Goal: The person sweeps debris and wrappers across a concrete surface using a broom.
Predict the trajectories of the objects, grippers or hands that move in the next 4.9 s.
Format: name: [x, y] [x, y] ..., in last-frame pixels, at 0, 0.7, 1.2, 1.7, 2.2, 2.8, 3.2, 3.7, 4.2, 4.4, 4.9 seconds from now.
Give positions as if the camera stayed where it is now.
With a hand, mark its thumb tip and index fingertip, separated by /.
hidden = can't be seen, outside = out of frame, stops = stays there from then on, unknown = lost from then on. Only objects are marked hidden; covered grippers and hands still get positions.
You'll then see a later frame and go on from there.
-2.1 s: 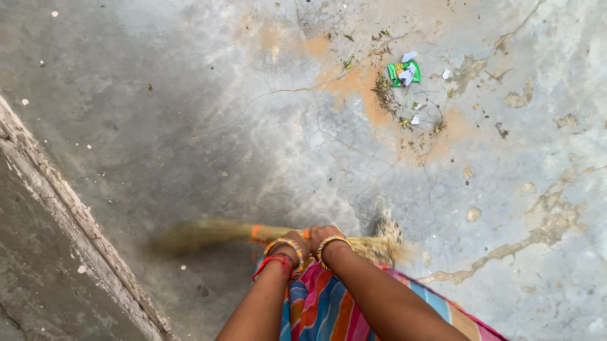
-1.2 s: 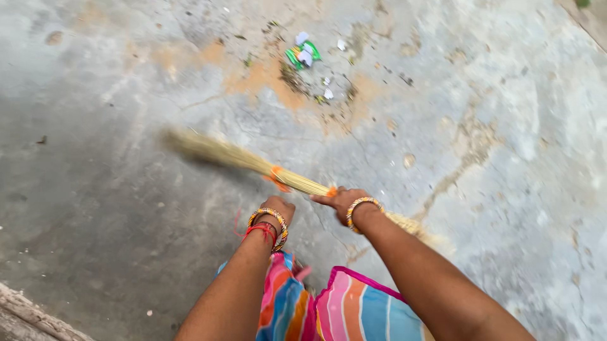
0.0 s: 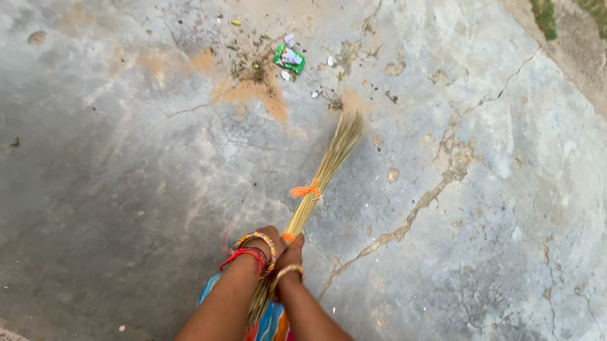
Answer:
straw broom with orange ties: [312, 193] [326, 180] [344, 183] [312, 162] [379, 192] [364, 172] [347, 161] [341, 183] [289, 192] [294, 202] [325, 180]
left hand: [286, 246]/[273, 245] [305, 219]/[294, 225] [314, 232]/[306, 228] [300, 218]/[300, 217] [350, 238]/[341, 238] [347, 194]/[339, 198] [336, 208]/[321, 206] [321, 224]/[310, 222] [288, 236]/[278, 233] [282, 244]/[274, 236] [308, 231]/[296, 226]
right hand: [303, 237]/[277, 238] [309, 216]/[294, 221] [310, 233]/[327, 225] [299, 218]/[319, 203] [355, 225]/[362, 223] [353, 209]/[328, 207] [340, 212]/[315, 209] [332, 227]/[308, 220] [295, 232]/[278, 232] [291, 233]/[280, 233] [301, 233]/[315, 223]

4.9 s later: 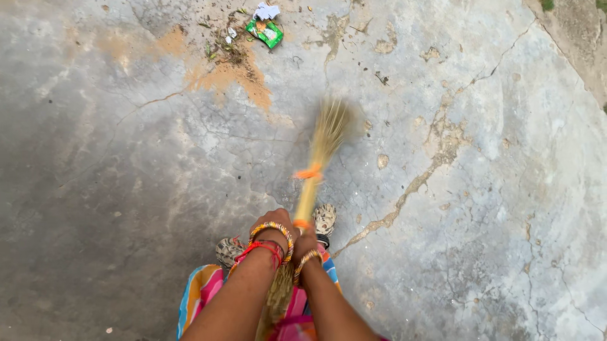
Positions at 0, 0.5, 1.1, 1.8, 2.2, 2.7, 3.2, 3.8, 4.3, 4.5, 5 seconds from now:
straw broom with orange ties: [313, 174] [335, 172] [336, 183] [351, 141] [399, 125] [352, 96] [355, 95] [359, 74] [404, 55] [393, 58] [428, 54]
left hand: [295, 232]/[283, 227] [318, 226]/[302, 227] [326, 220]/[308, 229] [341, 182]/[326, 198] [377, 156]/[358, 164] [368, 160]/[351, 162] [352, 126]/[336, 128] [343, 108]/[334, 108] [379, 96]/[367, 98] [389, 93]/[378, 95] [396, 90]/[385, 92]
right hand: [290, 228]/[304, 217] [313, 224]/[317, 213] [311, 217]/[318, 212] [325, 188]/[332, 184] [363, 165]/[366, 171] [357, 163]/[362, 150] [329, 140]/[331, 147] [331, 125]/[345, 120] [381, 105]/[398, 94] [370, 108]/[374, 107] [399, 92]/[407, 91]

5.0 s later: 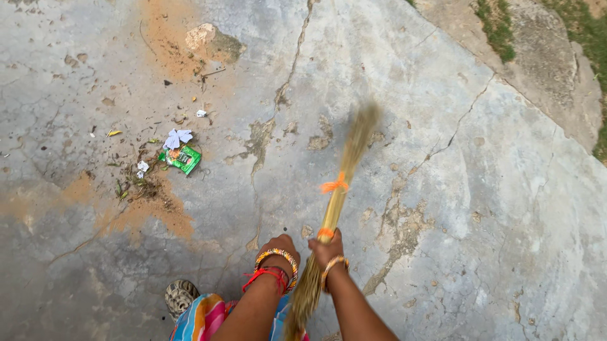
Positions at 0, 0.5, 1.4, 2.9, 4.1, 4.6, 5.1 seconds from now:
straw broom with orange ties: [340, 186] [292, 182] [352, 172] [332, 109] [296, 72] [358, 63] [326, 26]
left hand: [293, 252]/[285, 249] [285, 256]/[274, 252] [317, 230]/[307, 227] [305, 158]/[300, 153] [327, 106]/[314, 114] [352, 101]/[346, 105] [338, 88]/[327, 89]
right hand: [308, 237]/[322, 227] [295, 258]/[310, 228] [323, 236]/[342, 223] [312, 161]/[330, 158] [315, 130]/[320, 119] [345, 114]/[352, 114] [334, 83]/[345, 72]

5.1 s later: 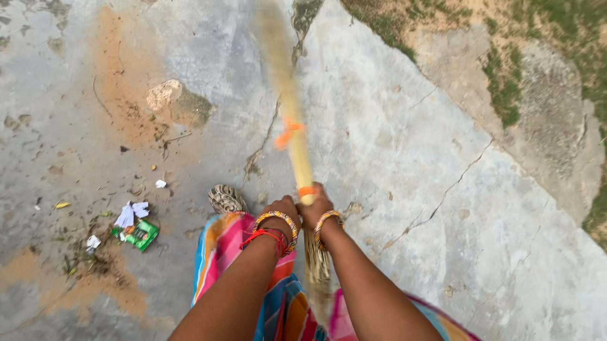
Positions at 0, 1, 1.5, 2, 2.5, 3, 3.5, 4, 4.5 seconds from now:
straw broom with orange ties: [294, 131] [282, 73] [228, 59] [196, 63] outside outside outside [175, 38] [204, 61]
left hand: [297, 213]/[286, 207] [261, 136]/[257, 140] [241, 123]/[240, 130] [222, 122]/[225, 128] [242, 53]/[242, 60] [244, 40]/[237, 45] [214, 21]/[211, 26] [224, 86]/[226, 84] [255, 108]/[248, 104]
right hand: [295, 201]/[311, 181] [273, 132]/[289, 123] [249, 130]/[264, 107] [235, 126]/[241, 98] [260, 71]/[270, 63] [261, 50]/[264, 23] [222, 19]/[218, 8] [223, 92]/[225, 74] [257, 110]/[256, 96]

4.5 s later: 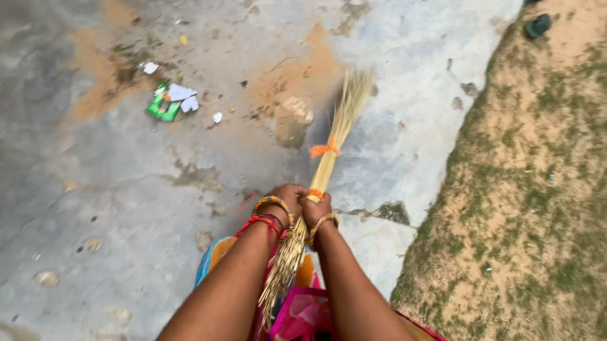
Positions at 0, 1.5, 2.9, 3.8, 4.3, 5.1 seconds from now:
straw broom with orange ties: [330, 150] [379, 166] [340, 128] [418, 122] [429, 106] [421, 118]
left hand: [301, 201]/[303, 194] [370, 225]/[364, 217] [378, 166]/[372, 167] [449, 145]/[443, 148] [467, 125]/[462, 133] [458, 131]/[455, 141]
right hand: [301, 198]/[313, 193] [360, 214]/[365, 205] [418, 164]/[384, 153] [494, 132]/[459, 133] [504, 129]/[475, 124] [501, 133]/[459, 128]

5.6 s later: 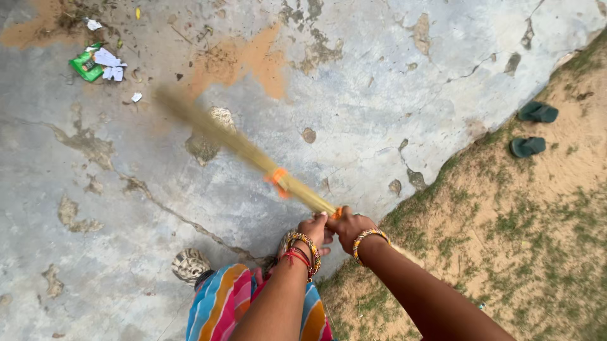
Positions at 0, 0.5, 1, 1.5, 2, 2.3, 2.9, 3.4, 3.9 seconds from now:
straw broom with orange ties: [278, 178] [294, 162] [268, 186] [220, 187] [244, 142] [172, 179] [166, 152] [192, 144] [137, 161]
large white paper scrap: [113, 72] [113, 72] [113, 72] [113, 72] [113, 72] [113, 72] [127, 15] outside outside
folded white paper scrap: [106, 58] [106, 58] [106, 58] [106, 58] [106, 58] [106, 58] [110, 49] [150, 2] [150, 2]
small crumpled white paper: [137, 97] [137, 97] [137, 97] [137, 97] [128, 30] outside outside [147, 41] [220, 11]
left hand: [325, 212]/[329, 222] [321, 220]/[323, 225] [299, 237]/[300, 233] [274, 219]/[274, 222] [255, 209]/[261, 212] [232, 216]/[233, 226] [218, 195]/[220, 212] [203, 196]/[206, 214] [182, 199]/[187, 215]
right hand: [344, 232]/[323, 214] [352, 222]/[328, 203] [328, 224]/[301, 207] [282, 226]/[262, 216] [270, 223]/[256, 189] [236, 222]/[212, 207] [199, 220]/[186, 197] [212, 219]/[206, 186] [176, 213]/[174, 196]

